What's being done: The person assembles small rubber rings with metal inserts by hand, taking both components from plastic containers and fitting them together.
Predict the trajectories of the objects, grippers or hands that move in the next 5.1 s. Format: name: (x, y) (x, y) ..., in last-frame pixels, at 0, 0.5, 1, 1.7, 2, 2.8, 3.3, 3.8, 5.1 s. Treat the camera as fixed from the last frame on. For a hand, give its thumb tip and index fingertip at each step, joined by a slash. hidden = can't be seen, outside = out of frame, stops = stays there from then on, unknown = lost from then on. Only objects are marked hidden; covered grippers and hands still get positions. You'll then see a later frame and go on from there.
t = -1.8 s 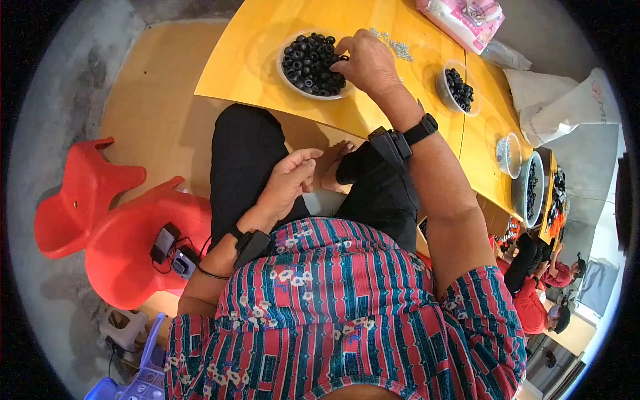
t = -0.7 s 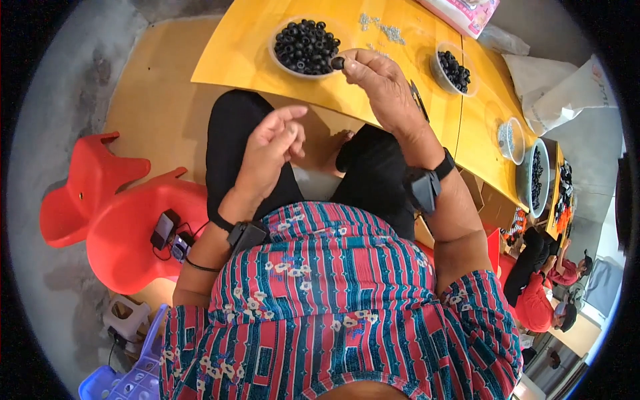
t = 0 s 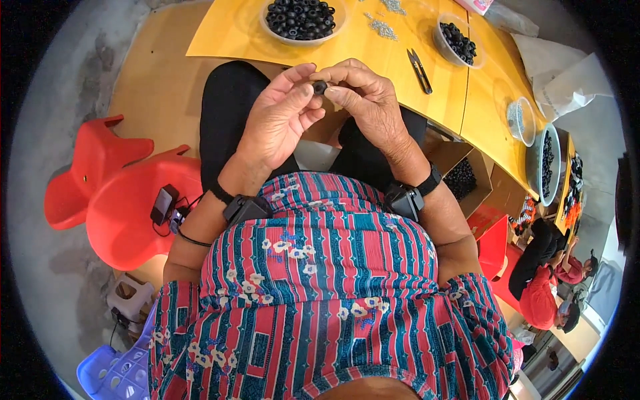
black rubber ring: (319, 87) (316, 83) (312, 82) (318, 87) (314, 98) (315, 117) (315, 122) (314, 125) (323, 104)
left hand: (305, 87)/(312, 70) (303, 83)/(307, 62) (304, 90)/(297, 60) (298, 83)/(299, 62) (306, 97)/(305, 73) (311, 118)/(309, 98) (312, 125)/(310, 104) (311, 128)/(309, 106) (322, 109)/(315, 82)
right hand: (328, 94)/(320, 81) (321, 94)/(317, 79) (321, 90)/(316, 76) (321, 95)/(316, 81) (323, 103)/(316, 90) (385, 63)/(388, 53) (389, 61)/(388, 50) (374, 44)/(371, 42) (340, 107)/(343, 101)

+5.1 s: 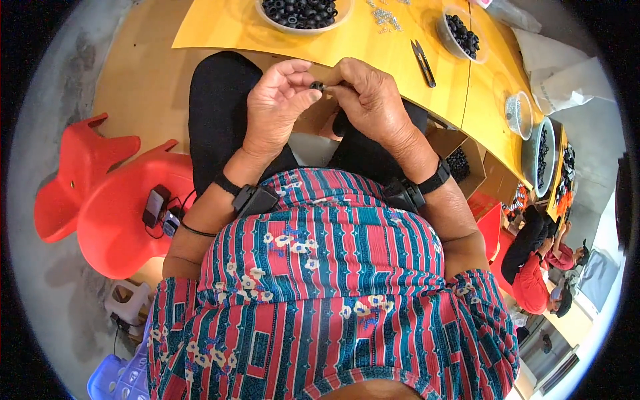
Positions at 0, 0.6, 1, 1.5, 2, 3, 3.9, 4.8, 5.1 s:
black rubber ring: (317, 87) (321, 88) (319, 86) (317, 83) (320, 87) (326, 104) (323, 99) (306, 54) (314, 48)
small metal insert: (325, 88) (325, 87) (322, 83) (320, 83) (323, 85) (329, 103) hidden (307, 51) (315, 46)
left hand: (316, 93)/(308, 64) (316, 91)/(316, 68) (311, 89)/(311, 68) (307, 85)/(309, 70) (307, 84)/(313, 70) (317, 103)/(321, 86) (313, 99)/(317, 82) (295, 56)/(301, 39) (303, 51)/(309, 33)
right hand: (334, 91)/(337, 85) (329, 88)/(333, 86) (324, 97)/(323, 80) (325, 93)/(323, 74) (326, 95)/(323, 81) (370, 21)/(369, 14) (355, 16)/(347, 13) (328, 62)/(321, 56) (333, 62)/(335, 48)

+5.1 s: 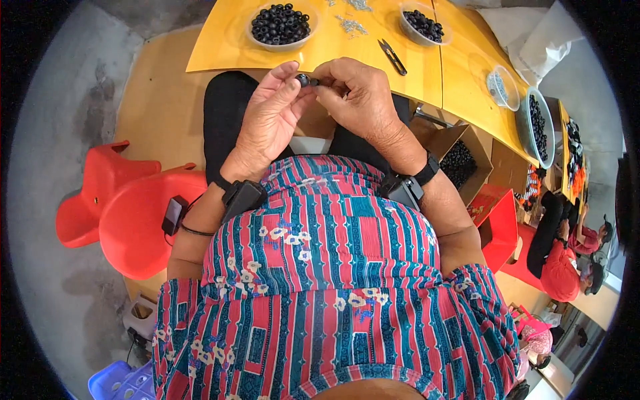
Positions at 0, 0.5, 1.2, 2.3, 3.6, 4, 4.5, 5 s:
black rubber ring: (302, 80) (315, 78) stops
small black rubber cap: (314, 82) (343, 71) (338, 68) (331, 71) (326, 71) (322, 73) stops
left hand: (293, 84)/(296, 67) (303, 80)/(306, 62) (306, 79)/(310, 63) (309, 80)/(309, 61) (314, 81)/(309, 60) stops
right hand: (321, 90)/(320, 77) (339, 81)/(332, 71) (352, 68)/(332, 60) (339, 72)/(328, 63) (333, 74)/(327, 67) stops

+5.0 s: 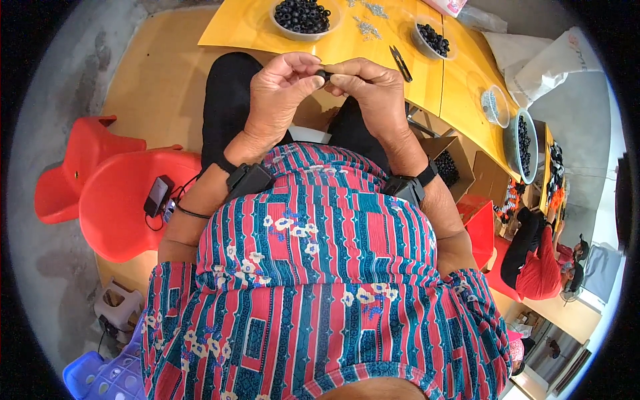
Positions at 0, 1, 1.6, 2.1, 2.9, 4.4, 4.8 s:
black rubber ring: (321, 75) (324, 73) (324, 76) (325, 78) (325, 83) (328, 91) (332, 88)
left hand: (319, 81)/(316, 61) (320, 79)/(318, 63) (321, 81)/(329, 59) (323, 83)/(323, 60) (323, 86)/(327, 66) (343, 93)/(335, 76) (342, 91)/(340, 84)
right hand: (338, 79)/(330, 69) (346, 69)/(329, 82) (344, 68)/(330, 86) (344, 71)/(327, 86) (343, 76)/(319, 78) (336, 91)/(324, 85) (337, 93)/(325, 83)

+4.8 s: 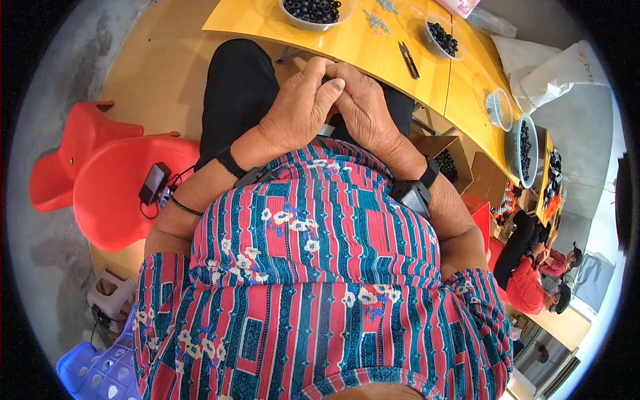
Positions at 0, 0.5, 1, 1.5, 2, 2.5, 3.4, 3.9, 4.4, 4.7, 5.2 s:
black rubber ring: (329, 77) (336, 74) (342, 70) (336, 68) (331, 66) (331, 64) (331, 66) (332, 67) (330, 73) hidden hidden
left hand: (339, 81)/(337, 73) (334, 76)/(332, 76) (340, 84)/(343, 66) (331, 76)/(334, 61) (330, 74)/(330, 61) (331, 73)/(330, 59) (332, 72)/(334, 60) (327, 76)/(336, 64) (323, 80)/(327, 64) (291, 97)/(298, 82) (271, 105)/(278, 93)
right hand: (334, 83)/(322, 72) (331, 80)/(322, 74) (366, 65)/(341, 78) (359, 61)/(346, 81) (354, 59)/(344, 81) (350, 58)/(333, 71) (331, 71)/(322, 73) (351, 62)/(334, 80) (346, 66)/(325, 80) (396, 54)/(388, 54) (398, 42)/(399, 36)

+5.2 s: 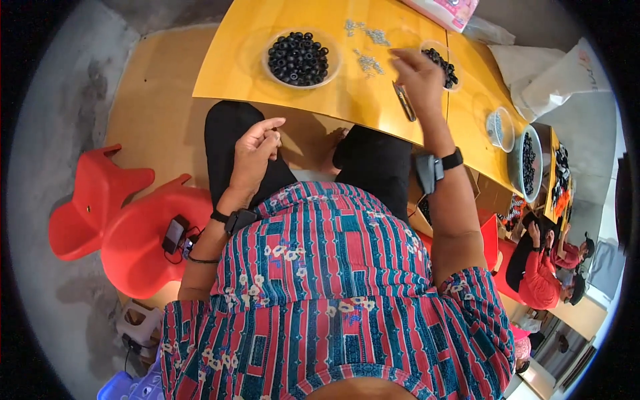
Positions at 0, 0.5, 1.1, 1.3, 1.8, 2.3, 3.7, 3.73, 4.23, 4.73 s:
black rubber ring: hidden hidden (325, 73) (324, 93) (312, 107) (307, 115) (303, 134) (303, 135) (305, 128) (310, 119)
small metal insert: hidden hidden hidden hidden hidden hidden hidden hidden (363, 94) (321, 117)
left hand: (278, 135)/(284, 122) (274, 149)/(280, 135) (280, 136)/(288, 125) (293, 118)/(303, 107) (301, 109)/(311, 108) (296, 116)/(305, 118) (295, 134)/(304, 136) (295, 135)/(304, 137) (296, 128)/(307, 130) (305, 123)/(311, 120)
right hand: (394, 61)/(395, 54) (325, 70)/(326, 60) (327, 81)/(329, 70) (328, 101)/(328, 87) (317, 116)/(316, 102) (314, 121)/(311, 110) (372, 98)/(369, 85) (371, 98)/(368, 86) (367, 94)/(370, 92) (330, 114)/(326, 112)

